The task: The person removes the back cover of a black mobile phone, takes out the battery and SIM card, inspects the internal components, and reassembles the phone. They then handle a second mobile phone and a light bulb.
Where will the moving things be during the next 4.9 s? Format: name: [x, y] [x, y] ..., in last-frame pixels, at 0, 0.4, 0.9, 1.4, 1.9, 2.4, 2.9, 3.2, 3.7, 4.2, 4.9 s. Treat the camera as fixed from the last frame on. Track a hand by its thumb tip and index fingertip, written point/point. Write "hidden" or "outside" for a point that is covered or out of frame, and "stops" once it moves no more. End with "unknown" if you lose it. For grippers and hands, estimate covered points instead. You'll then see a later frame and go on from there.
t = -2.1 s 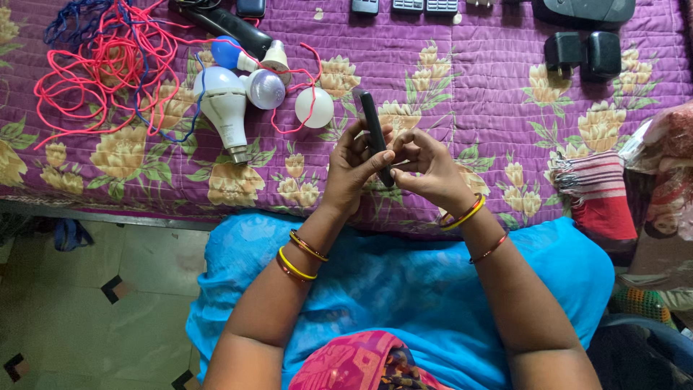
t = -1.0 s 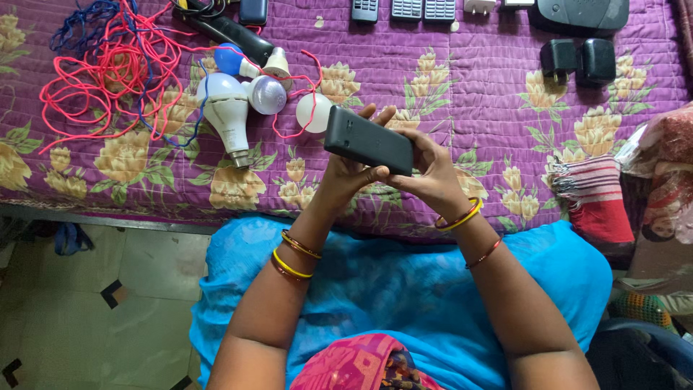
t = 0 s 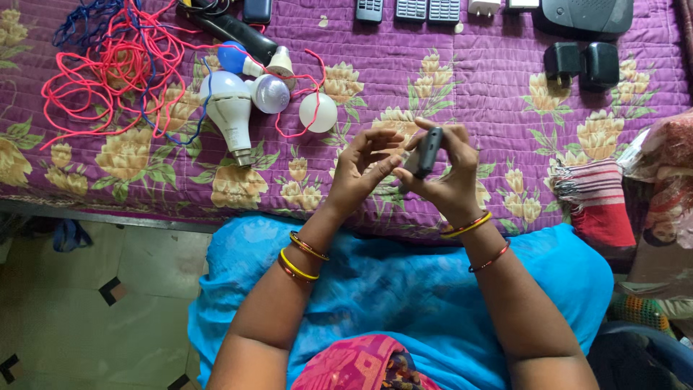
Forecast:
black mobile phone: [426, 154] [416, 152] [403, 152] [399, 164] [399, 168] [397, 163] [394, 142] [392, 145] [386, 145] [384, 144] [380, 149]
black phone back cover: [422, 154] [416, 152] [404, 152] [400, 164] [400, 168] [398, 163] [395, 142] [393, 144] [387, 145] [385, 144] [381, 149]
left hand: [397, 160]/[393, 134] [391, 154]/[384, 137] [393, 160]/[382, 134] [401, 185]/[379, 126] [408, 193]/[382, 131] [408, 178]/[389, 142] [384, 153]/[381, 129] [392, 160]/[376, 123] [388, 154]/[367, 125] [381, 152]/[363, 112] [379, 152]/[365, 114]
right hand: [395, 169]/[415, 124] [413, 140]/[398, 144] [397, 169]/[389, 136] [379, 196]/[385, 143] [378, 193]/[384, 150] [381, 180]/[385, 136] [381, 163]/[384, 141] [384, 164]/[383, 138] [376, 169]/[375, 141] [374, 168]/[373, 139] [366, 170]/[373, 137]

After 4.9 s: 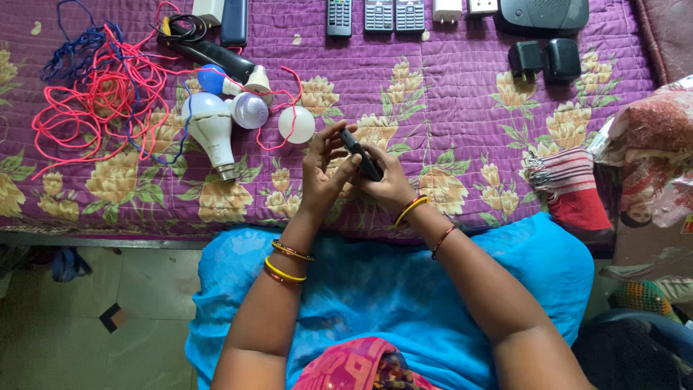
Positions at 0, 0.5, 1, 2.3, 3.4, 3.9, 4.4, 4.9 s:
black mobile phone: [361, 155] [359, 161] [354, 160] [377, 132] [357, 140] [366, 136] [382, 156] [367, 151]
black phone back cover: [362, 155] [360, 161] [355, 160] [376, 132] [355, 140] [363, 136] [382, 158] [367, 151]
left hand: [358, 158]/[343, 123] [360, 161]/[347, 129] [354, 157]/[344, 131] [368, 165]/[367, 134] [370, 169]/[356, 126] [363, 161]/[369, 134] [346, 149]/[372, 147] [335, 138]/[342, 125]
right hand: [351, 176]/[355, 145] [349, 174]/[353, 149] [347, 175]/[353, 141] [381, 151]/[387, 102] [378, 171]/[364, 139] [384, 148]/[378, 126] [397, 151]/[396, 142] [384, 154]/[375, 168]

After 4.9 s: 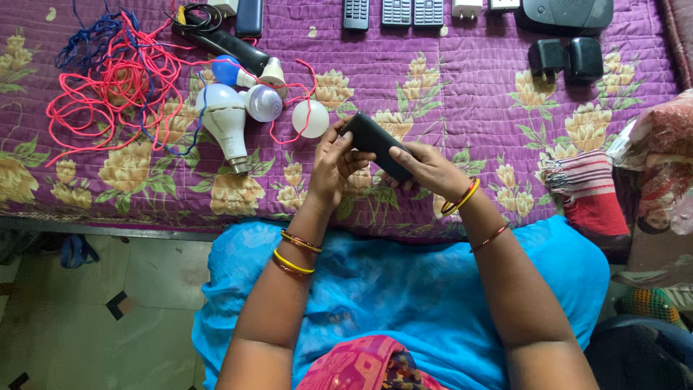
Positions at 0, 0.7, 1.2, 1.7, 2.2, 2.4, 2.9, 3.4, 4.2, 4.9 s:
black mobile phone: [379, 147] [380, 153] [375, 145] [363, 150] stops
black phone back cover: [379, 147] [380, 153] [375, 145] [363, 150] stops
left hand: [347, 133]/[354, 120] [359, 143]/[364, 127] [365, 142]/[341, 116] [358, 142]/[328, 112] [352, 138]/[324, 110] [352, 139]/[326, 112] [354, 139]/[327, 117] [353, 136]/[334, 120] [331, 137]/[338, 134] [369, 147]/[352, 116]
right hand: [396, 151]/[387, 165] [395, 146]/[376, 167] [392, 140]/[375, 159] [369, 154]/[369, 161] [367, 154]/[366, 155] [366, 152]/[367, 158] [367, 154]/[370, 161] [363, 156]/[370, 157] [372, 148]/[371, 153] [369, 162]/[367, 141]

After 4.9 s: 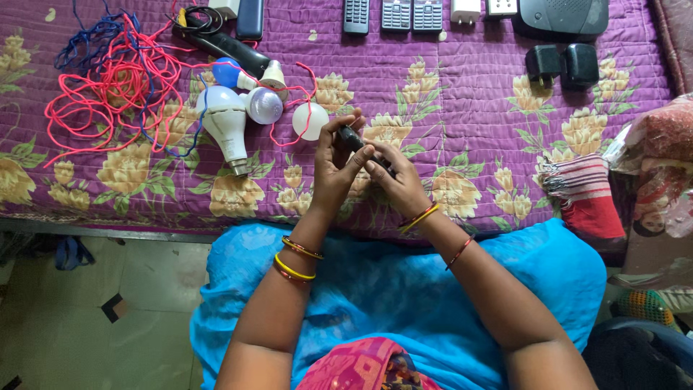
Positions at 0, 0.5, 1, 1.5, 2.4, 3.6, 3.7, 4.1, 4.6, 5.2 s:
black mobile phone: [365, 151] [370, 154] [372, 156] [386, 162] [381, 144] [425, 147] [420, 149] [416, 156] [416, 160] [423, 154]
black phone back cover: [366, 149] [373, 154] [380, 158] [386, 162] [381, 144] [425, 147] [420, 149] [416, 156] [416, 160] [423, 154]
left hand: [370, 150]/[353, 119] [373, 156]/[371, 120] [372, 160]/[367, 127] [373, 156]/[365, 122] [355, 138]/[345, 116] [402, 186]/[387, 151] [398, 179]/[385, 158] [401, 190]/[379, 153] [407, 192]/[383, 148] [401, 172]/[383, 148]
right hand: [369, 164]/[367, 144] [365, 180]/[367, 152] [365, 178]/[365, 154] [379, 168]/[367, 161] [401, 149]/[402, 127] [411, 142]/[436, 106] [405, 147]/[429, 109] [414, 159]/[415, 123] [414, 158]/[413, 139] [412, 148]/[435, 131]

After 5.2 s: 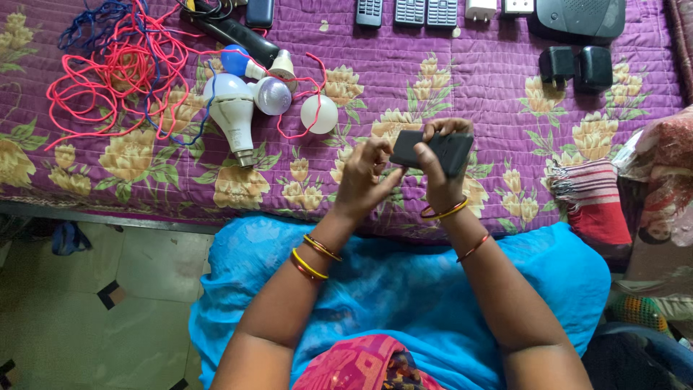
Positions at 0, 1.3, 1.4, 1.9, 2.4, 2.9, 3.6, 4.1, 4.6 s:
black mobile phone: [431, 153] [422, 164] [422, 164] [423, 159] [424, 161] [424, 162] [437, 159] [435, 162] [430, 165]
black phone back cover: [431, 153] [422, 164] [422, 164] [423, 159] [424, 161] [424, 162] [437, 159] [435, 162] [430, 165]
left hand: [406, 169]/[389, 145] [409, 184]/[389, 133] [408, 186]/[389, 135] [413, 181]/[386, 138] [411, 186]/[388, 140] [419, 187]/[391, 142] [416, 188]/[392, 142] [418, 185]/[389, 142] [417, 190]/[391, 142]
right hand: [419, 146]/[444, 129] [415, 166]/[425, 145] [415, 167]/[425, 146] [406, 171]/[418, 140] [399, 160]/[410, 147] [402, 153]/[411, 147] [412, 153]/[431, 140] [411, 156]/[430, 143] [403, 158]/[420, 147]

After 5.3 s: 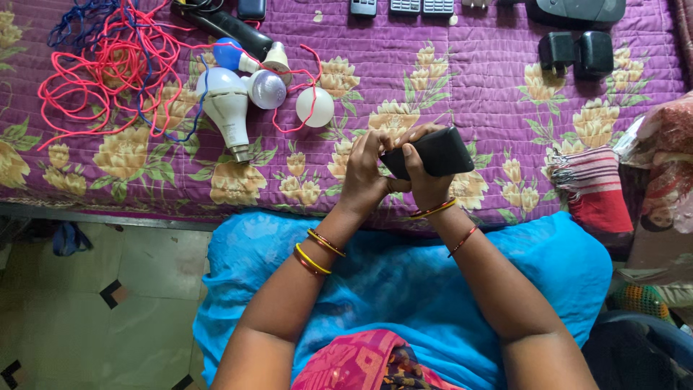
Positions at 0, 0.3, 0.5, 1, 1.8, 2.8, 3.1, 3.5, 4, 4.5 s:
black mobile phone: [427, 155] [426, 155] [429, 151] [426, 149] [416, 153] [404, 136] [411, 135] [424, 130] [423, 137] [423, 137]
black phone back cover: [427, 155] [426, 155] [429, 151] [427, 148] [417, 151] [371, 137] [340, 119] [356, 124] [358, 135] [365, 135]
left hand: [414, 182]/[387, 143] [409, 180]/[391, 147] [413, 181]/[394, 149] [416, 187]/[401, 156] [404, 160]/[390, 159] [365, 130]/[379, 143] [320, 113]/[354, 101] [346, 111]/[374, 121] [351, 119]/[375, 121] [365, 121]/[369, 118]
right hand: [404, 147]/[418, 137] [401, 150]/[416, 137] [402, 149]/[418, 134] [410, 146]/[417, 131] [395, 153]/[404, 139] [388, 182]/[383, 122] [413, 137]/[395, 125] [419, 114]/[411, 110] [416, 157]/[420, 138] [426, 146]/[422, 129]

